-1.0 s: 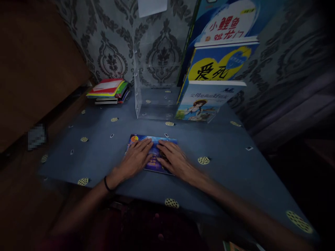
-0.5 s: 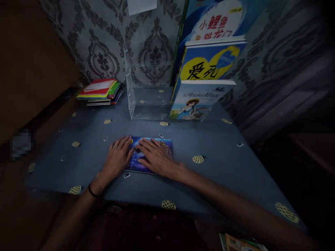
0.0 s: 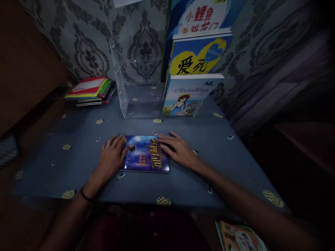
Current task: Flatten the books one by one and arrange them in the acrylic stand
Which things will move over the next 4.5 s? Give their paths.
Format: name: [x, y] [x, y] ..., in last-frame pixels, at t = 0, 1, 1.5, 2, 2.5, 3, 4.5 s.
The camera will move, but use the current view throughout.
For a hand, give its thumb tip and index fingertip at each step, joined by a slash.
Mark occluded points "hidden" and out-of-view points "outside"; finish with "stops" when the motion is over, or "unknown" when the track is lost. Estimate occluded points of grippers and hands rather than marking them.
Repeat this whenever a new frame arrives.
blue-purple book with gold title: [144, 153] [140, 153] [141, 153] [138, 148] [139, 147] [137, 147] [140, 147]
left hand: [126, 147]/[126, 138] [155, 174]/[167, 172] [139, 171]/[144, 158] [139, 176]/[142, 164] [146, 134]/[156, 132] [146, 137]/[158, 132] [126, 153]/[131, 146]
right hand: [161, 145]/[154, 139] [160, 149]/[154, 139] [158, 177]/[153, 149] [162, 138]/[157, 130] [161, 140]/[152, 135] [160, 142]/[150, 138] [161, 177]/[146, 172]

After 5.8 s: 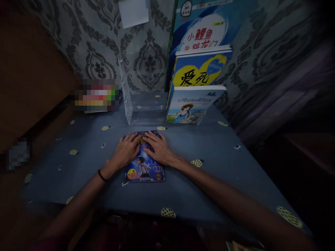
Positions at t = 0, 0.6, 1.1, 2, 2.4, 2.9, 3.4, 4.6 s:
blue-purple book with gold title: [145, 156] [145, 156] [145, 155] [144, 155] [143, 157] [142, 154] [144, 152] [134, 157]
left hand: [139, 145]/[141, 137] [144, 144]/[147, 137] [151, 152]/[158, 146] [148, 178]/[157, 175] [128, 161]/[131, 152] [127, 172]/[130, 159] [133, 172]/[132, 162] [130, 147]/[131, 141]
right hand: [144, 149]/[141, 138] [155, 134]/[149, 131] [156, 136]/[149, 132] [156, 164]/[152, 147] [157, 186]/[155, 156] [161, 171]/[156, 155] [139, 205]/[131, 181] [151, 151]/[146, 146]

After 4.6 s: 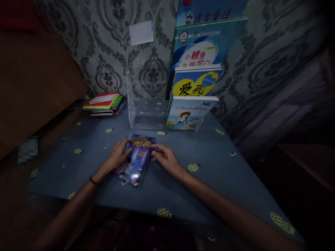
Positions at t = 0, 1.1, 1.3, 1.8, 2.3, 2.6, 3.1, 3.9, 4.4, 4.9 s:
left hand: [132, 149]/[133, 143] [152, 149]/[151, 146] [152, 151]/[151, 148] [155, 153]/[156, 147] [148, 158]/[153, 153] [132, 183]/[139, 165] [125, 183]/[131, 172] [126, 187]/[131, 176] [125, 189]/[128, 177] [124, 184]/[129, 177]
right hand: [151, 152]/[146, 148] [161, 144]/[154, 137] [160, 143]/[154, 137] [164, 141]/[158, 135] [159, 144]/[152, 141] [150, 157]/[147, 153] [149, 159]/[146, 156] [139, 177]/[132, 175] [131, 188]/[122, 185] [134, 182]/[125, 180]

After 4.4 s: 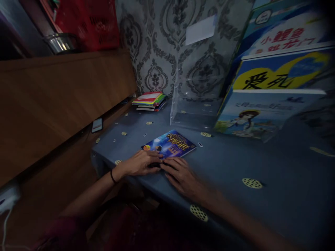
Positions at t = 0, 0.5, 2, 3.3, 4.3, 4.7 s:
left hand: [159, 171]/[163, 163] [159, 166]/[164, 164] [164, 166]/[171, 163] [174, 142]/[170, 136] [187, 147]/[197, 148] [182, 149]/[195, 150]
right hand: [166, 173]/[157, 167] [169, 169]/[161, 164] [194, 158]/[185, 153] [197, 147]/[189, 144] [203, 146]/[196, 136] [200, 147]/[193, 138]

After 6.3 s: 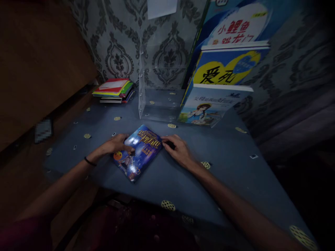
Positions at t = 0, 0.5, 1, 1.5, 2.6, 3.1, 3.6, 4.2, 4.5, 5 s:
blue-purple book with gold title: [138, 151] [141, 151] [149, 140] [162, 139] [225, 84] [225, 87] [221, 94] [211, 103] stops
left hand: [134, 149]/[129, 144] [137, 147]/[131, 142] [143, 136]/[137, 134] [158, 135]/[153, 131] [202, 91]/[197, 88] [200, 93]/[200, 91] [195, 101]/[193, 101] [187, 106]/[187, 106] [188, 106]/[187, 102] [188, 107]/[188, 105]
right hand: [163, 143]/[159, 139] [164, 137]/[164, 134] [159, 147]/[156, 147] [176, 141]/[171, 142] unknown

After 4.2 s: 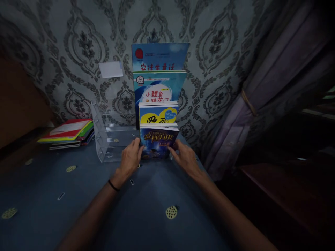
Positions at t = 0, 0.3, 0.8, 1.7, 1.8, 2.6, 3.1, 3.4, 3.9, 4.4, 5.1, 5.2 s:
thin red book with white panel: [66, 130] [66, 130] [66, 130] [66, 130] [66, 130] [64, 130] [67, 128] [69, 130] [50, 180] [69, 210] [77, 214] [77, 215]
left hand: [142, 146]/[141, 146] [142, 146]/[141, 141] [143, 146]/[143, 144] [135, 150]/[136, 143] [125, 150]/[127, 144] [68, 138]/[73, 135] [68, 135]/[73, 135] [62, 137]/[67, 136] [50, 202]/[67, 185] [69, 208]/[78, 196] [48, 199]/[54, 197] [53, 194]/[63, 187]
right hand: [168, 147]/[170, 146] [169, 146]/[171, 140] [168, 146]/[168, 145] [166, 152]/[170, 143] [165, 155]/[171, 145] [137, 190]/[135, 188] [138, 190]/[136, 187] unknown

